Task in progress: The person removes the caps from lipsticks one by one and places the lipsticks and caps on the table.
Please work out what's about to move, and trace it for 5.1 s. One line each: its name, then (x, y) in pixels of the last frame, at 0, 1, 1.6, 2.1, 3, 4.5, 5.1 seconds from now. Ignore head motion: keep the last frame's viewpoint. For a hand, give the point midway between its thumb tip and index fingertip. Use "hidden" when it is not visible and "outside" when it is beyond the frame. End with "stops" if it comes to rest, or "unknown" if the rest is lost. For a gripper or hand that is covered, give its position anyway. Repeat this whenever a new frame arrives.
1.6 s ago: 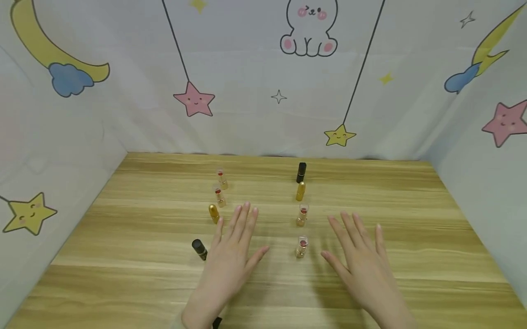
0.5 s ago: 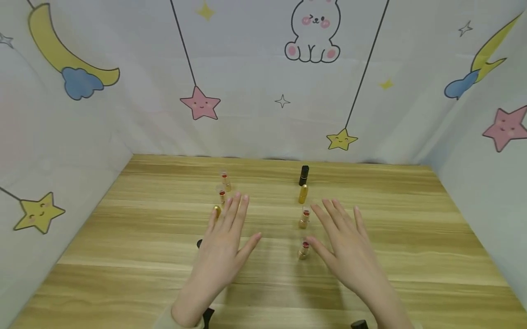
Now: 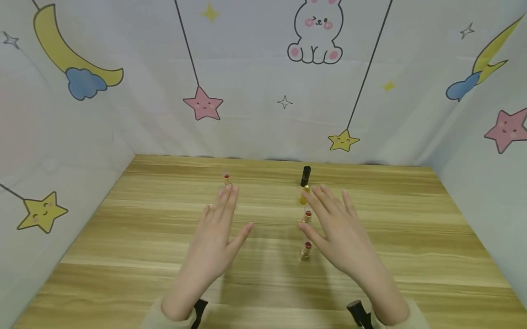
left hand: (241, 206) (216, 181) (205, 174) (206, 175) (210, 173) (222, 184) (225, 188)
right hand: (295, 207) (266, 191) (245, 181) (236, 177) (225, 169) (218, 173) (219, 175)

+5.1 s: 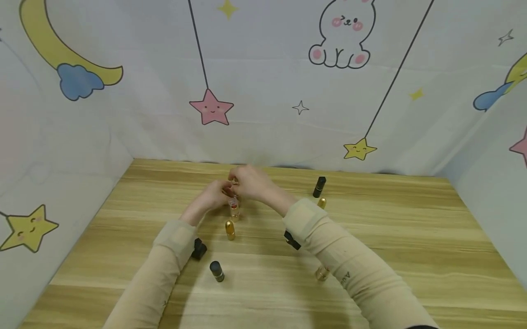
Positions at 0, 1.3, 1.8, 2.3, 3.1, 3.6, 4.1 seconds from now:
clear lipstick cap: (235, 182) (241, 178) (243, 178) (246, 177) (252, 176) (252, 178) (250, 184)
left hand: (232, 196) (232, 184) (231, 185) (231, 185) (228, 189) stops
right hand: (227, 184) (236, 176) (239, 176) (240, 175) (245, 173) (246, 176) (245, 182)

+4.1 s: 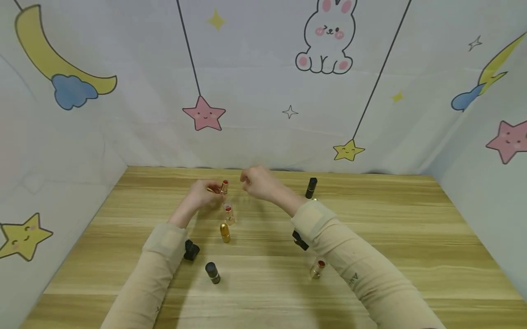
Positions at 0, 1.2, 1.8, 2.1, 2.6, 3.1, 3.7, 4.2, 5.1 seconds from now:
clear lipstick cap: (244, 186) (242, 196) (242, 198) (242, 198) (241, 198) (240, 198) (240, 197) hidden hidden
left hand: (221, 192) (223, 199) (223, 199) (223, 200) (223, 199) (223, 198) (222, 195) (217, 197) (216, 208)
right hand: (238, 184) (238, 191) (240, 193) (240, 194) (238, 195) (236, 196) (233, 192) stops

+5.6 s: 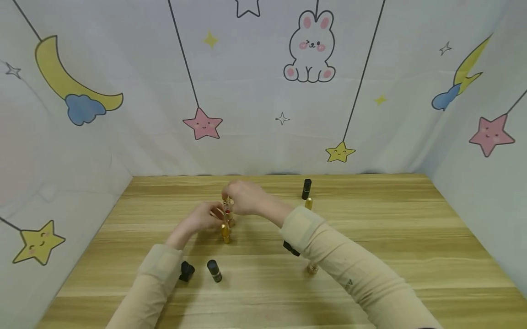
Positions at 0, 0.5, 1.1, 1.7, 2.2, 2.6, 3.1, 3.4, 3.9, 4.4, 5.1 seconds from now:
red lipstick in gold tube: (229, 218) (227, 216) (225, 216) (227, 213) (228, 209) (230, 206) (231, 206) (231, 205) (229, 205) stops
clear lipstick cap: (227, 209) (226, 207) (224, 207) (228, 206) (235, 202) (237, 200) (239, 199) (238, 200) (239, 198) (241, 196) (244, 196)
left hand: (222, 218) (226, 220) (226, 221) (227, 217) (224, 213) (225, 209) (226, 207) (225, 207) (223, 208) stops
right hand: (223, 203) (222, 207) (220, 209) (223, 208) (228, 205) (233, 200) (234, 200) (233, 200) (235, 198) (235, 197) (238, 196)

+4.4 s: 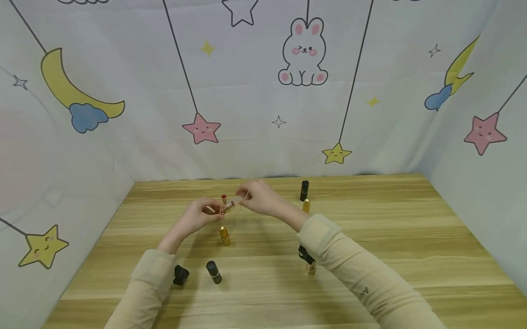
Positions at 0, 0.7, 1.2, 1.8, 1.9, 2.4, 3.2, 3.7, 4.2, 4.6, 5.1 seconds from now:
red lipstick in gold tube: (226, 207) (225, 209) (224, 209) (221, 209) (221, 209) (222, 208) (222, 213) stops
clear lipstick cap: (240, 198) (242, 198) (244, 200) (245, 206) (245, 206) (243, 209) (241, 214) (239, 216) stops
right hand: (233, 199) (236, 197) (237, 200) (237, 205) (237, 205) (237, 207) (238, 210) (235, 212) stops

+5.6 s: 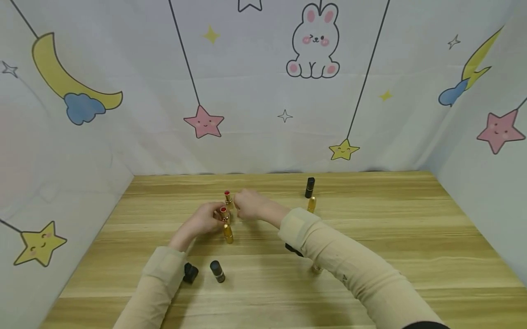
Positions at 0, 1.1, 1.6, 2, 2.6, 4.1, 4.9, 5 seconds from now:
left hand: (223, 220) (216, 218) (212, 224) (215, 230) (223, 239) (228, 235) (224, 232) (224, 230)
right hand: (238, 211) (233, 205) (232, 204) (230, 208) (224, 217) (222, 231) (223, 227) (224, 225)

